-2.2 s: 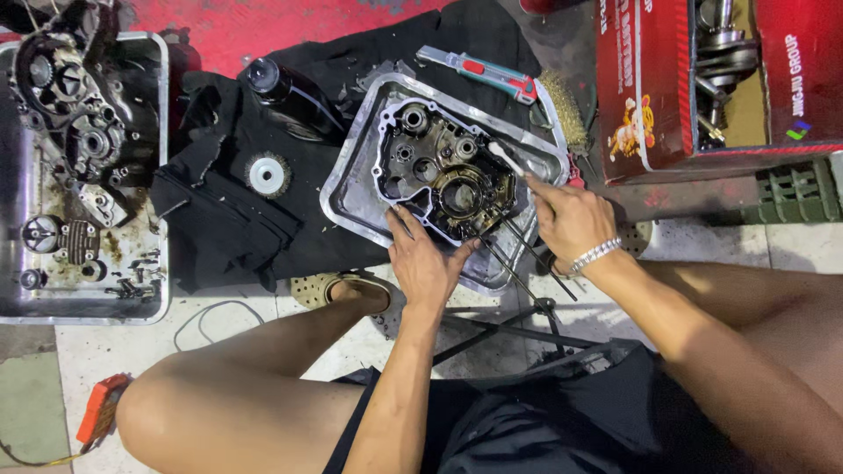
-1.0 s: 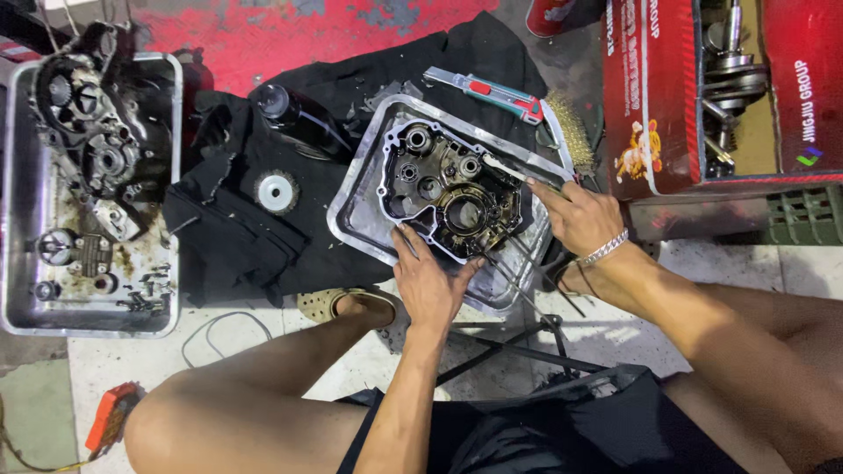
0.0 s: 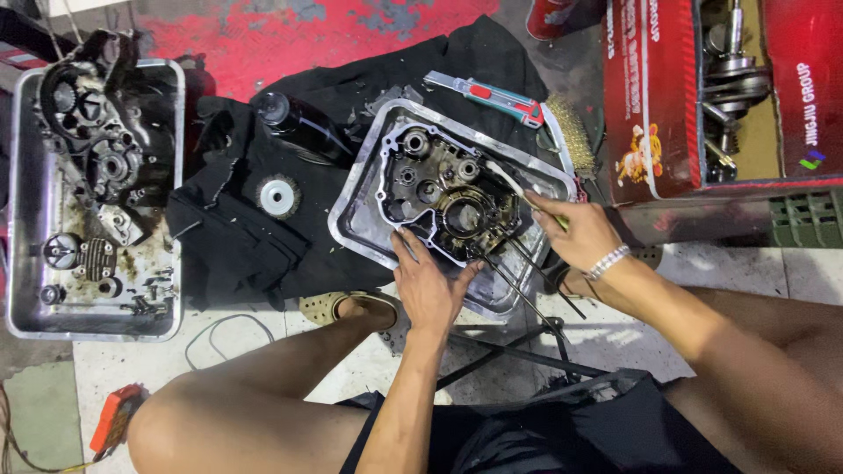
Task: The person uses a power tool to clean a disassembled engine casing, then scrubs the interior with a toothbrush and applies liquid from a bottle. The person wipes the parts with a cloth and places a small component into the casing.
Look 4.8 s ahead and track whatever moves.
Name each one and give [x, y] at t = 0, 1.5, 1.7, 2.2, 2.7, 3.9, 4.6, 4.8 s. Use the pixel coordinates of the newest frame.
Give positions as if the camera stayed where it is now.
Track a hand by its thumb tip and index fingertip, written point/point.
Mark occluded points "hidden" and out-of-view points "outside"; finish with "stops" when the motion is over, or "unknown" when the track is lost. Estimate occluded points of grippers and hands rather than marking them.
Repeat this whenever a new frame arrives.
green and white toothbrush: [520, 192] [504, 185] [514, 192] [504, 184] [504, 189] [511, 203] [493, 291] [490, 288]
black plastic bottle: [300, 129] [300, 129] [300, 129] [300, 129] [300, 129] [300, 129] [300, 129] [295, 104]
left hand: [481, 264]/[400, 231] [482, 265]/[402, 230] [482, 262]/[401, 229] [482, 266]/[403, 230] [481, 267]/[402, 231] [481, 263]/[400, 228] [343, 139]/[247, 147] [345, 123]/[249, 101]
right hand: [535, 215]/[528, 191] [520, 213]/[510, 185] [534, 222]/[522, 192] [525, 215]/[512, 188] [528, 219]/[511, 190] [528, 230]/[516, 202] [503, 304]/[498, 298] [501, 304]/[501, 299]

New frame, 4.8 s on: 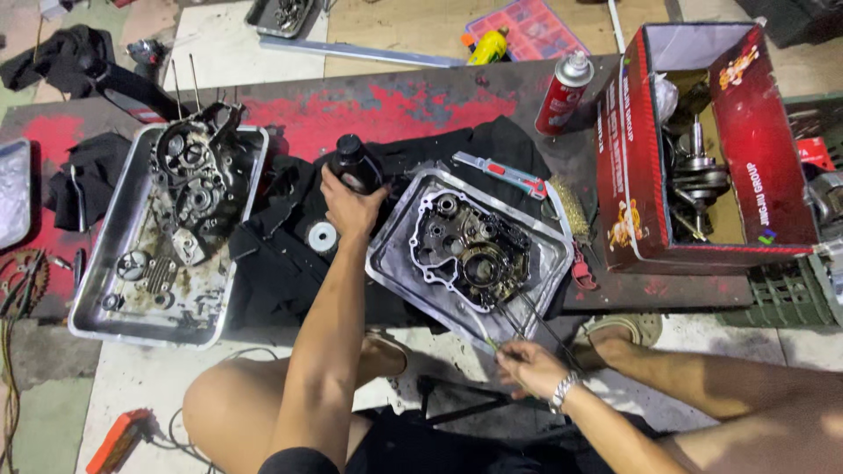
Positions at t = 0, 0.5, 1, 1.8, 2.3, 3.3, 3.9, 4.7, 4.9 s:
green and white toothbrush: [491, 342] [504, 346] [522, 322] [511, 289] [421, 249] [417, 267] [439, 285] [414, 285] [417, 286]
black plastic bottle: [356, 169] [311, 186] stops
engine casing half with long studs: [470, 252] [470, 252] [457, 257] [469, 255] [460, 256] [450, 259] stops
left hand: [387, 188]/[319, 165] [342, 206]/[283, 215] [376, 292]/[359, 292] [512, 324]/[491, 304] [415, 268]/[417, 248] [417, 282]/[415, 273] [455, 313]/[435, 286] [406, 322]/[410, 293] [406, 319]/[410, 288]
right hand: [501, 357]/[501, 355] [509, 355]/[509, 354] [533, 336]/[536, 333] [508, 306]/[513, 300] [473, 314]/[512, 256] [468, 318]/[504, 250] [471, 314]/[503, 249] [466, 314]/[503, 251] [464, 314]/[502, 251]

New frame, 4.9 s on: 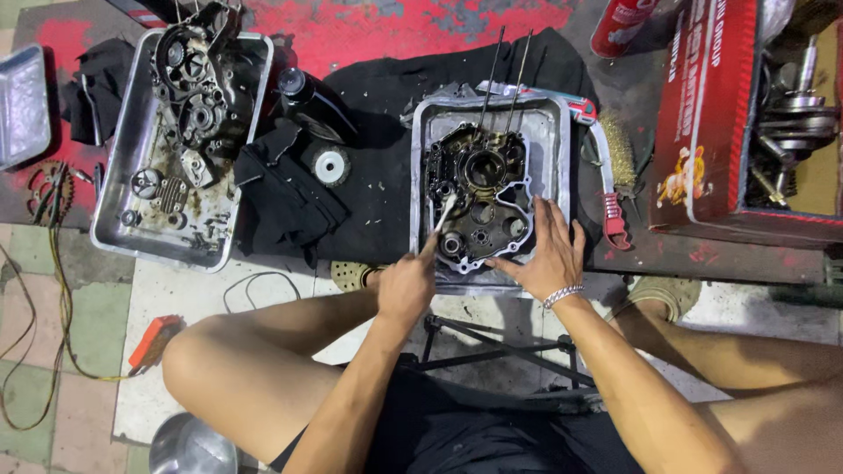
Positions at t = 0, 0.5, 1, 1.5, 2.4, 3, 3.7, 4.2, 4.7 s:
green and white toothbrush: [437, 230] [436, 222] [426, 194] [426, 191] [458, 223] [444, 234] [487, 239] [496, 227] [515, 221]
left hand: [423, 266]/[430, 233] [431, 265]/[430, 225] [425, 235]/[421, 197] [423, 228]/[424, 190] [466, 256]/[457, 229] [443, 271]/[440, 238] [487, 270]/[484, 245] [490, 252]/[493, 227] [525, 247]/[517, 232]
right hand: [488, 265]/[540, 196] [487, 270]/[540, 199] [488, 264]/[540, 198] [489, 259]/[539, 198] [491, 257]/[542, 197] [491, 260]/[544, 197] [502, 262]/[542, 200] [496, 268]/[542, 202] [516, 247]/[545, 203]

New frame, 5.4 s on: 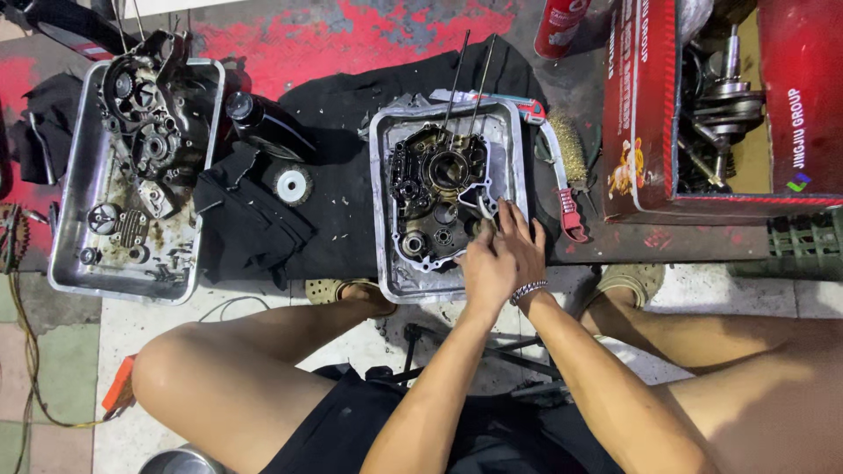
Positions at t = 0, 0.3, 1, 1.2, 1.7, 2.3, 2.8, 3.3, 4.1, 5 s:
green and white toothbrush: [487, 226] [479, 222] [480, 235] [473, 230] [480, 240] [480, 250] [480, 255] [482, 276] [512, 255] [319, 202]
engine casing half with long studs: [443, 195] [443, 191] [444, 202] [444, 201] [453, 210] [452, 211] [453, 206] [453, 213] [481, 202] [452, 200]
dark-handled paintbrush: hidden hidden hidden hidden hidden hidden hidden hidden [35, 304] [116, 276]
left hand: [499, 237]/[493, 225] [493, 248]/[479, 219] [398, 192]/[372, 171] [393, 210]/[379, 182] [428, 214]/[391, 182] [472, 278]/[407, 208] [467, 275]/[406, 206] [470, 278]/[408, 209] [469, 254]/[423, 211] [141, 269]/[154, 278]
right hand: [492, 240]/[498, 208] [493, 248]/[509, 198] [516, 260]/[504, 227] [516, 260]/[501, 233] [518, 271]/[512, 252] [516, 293]/[511, 266] [498, 299]/[500, 272] [506, 305]/[507, 277] [529, 241]/[540, 228] [410, 193]/[421, 163]

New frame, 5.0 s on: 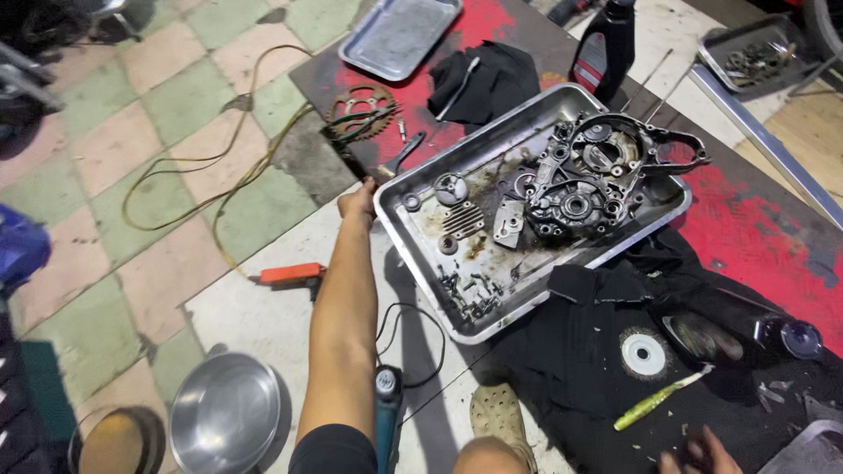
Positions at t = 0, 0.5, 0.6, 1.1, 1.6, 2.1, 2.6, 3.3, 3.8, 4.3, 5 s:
black plastic bottle: [731, 337] [731, 337] [731, 337] [731, 337] [731, 337] [731, 337] [731, 337] [731, 337] outside outside outside
dark-handled paintbrush: [361, 171] [465, 192] [657, 386] outside outside outside outside outside outside outside outside
left hand: [375, 180]/[370, 193] [455, 209]/[450, 210] [595, 370]/[586, 359] outside outside outside outside [647, 285]/[697, 220] [714, 469]/[801, 473] outside outside/[779, 445]
right hand: [672, 413]/[711, 404] outside outside outside outside outside outside outside outside outside outside

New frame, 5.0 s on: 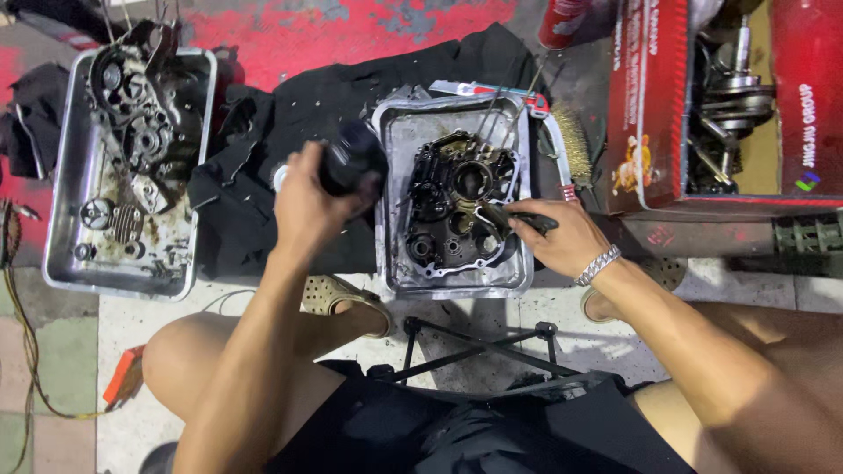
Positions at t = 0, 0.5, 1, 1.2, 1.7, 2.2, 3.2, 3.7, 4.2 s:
black plastic bottle: [350, 161] [286, 130] [248, 87] [265, 90] [268, 98] stops
dark-handled paintbrush: [514, 220] [507, 208] [517, 197] [515, 198] [493, 216] [464, 203] [448, 223] [464, 169] [454, 242]
left hand: [370, 190]/[328, 155] [305, 145]/[262, 132] [269, 98]/[214, 85] [285, 107]/[234, 91] [496, 234]/[476, 182] [480, 197]/[474, 194] [456, 245]/[464, 223] [470, 198]/[477, 168] [456, 269]/[470, 238]
right hand: [511, 222]/[507, 207] [500, 206]/[499, 198] [507, 199]/[511, 186] [506, 200]/[510, 189] [497, 229]/[497, 202] [497, 284]/[508, 251] [494, 280]/[504, 230] stops

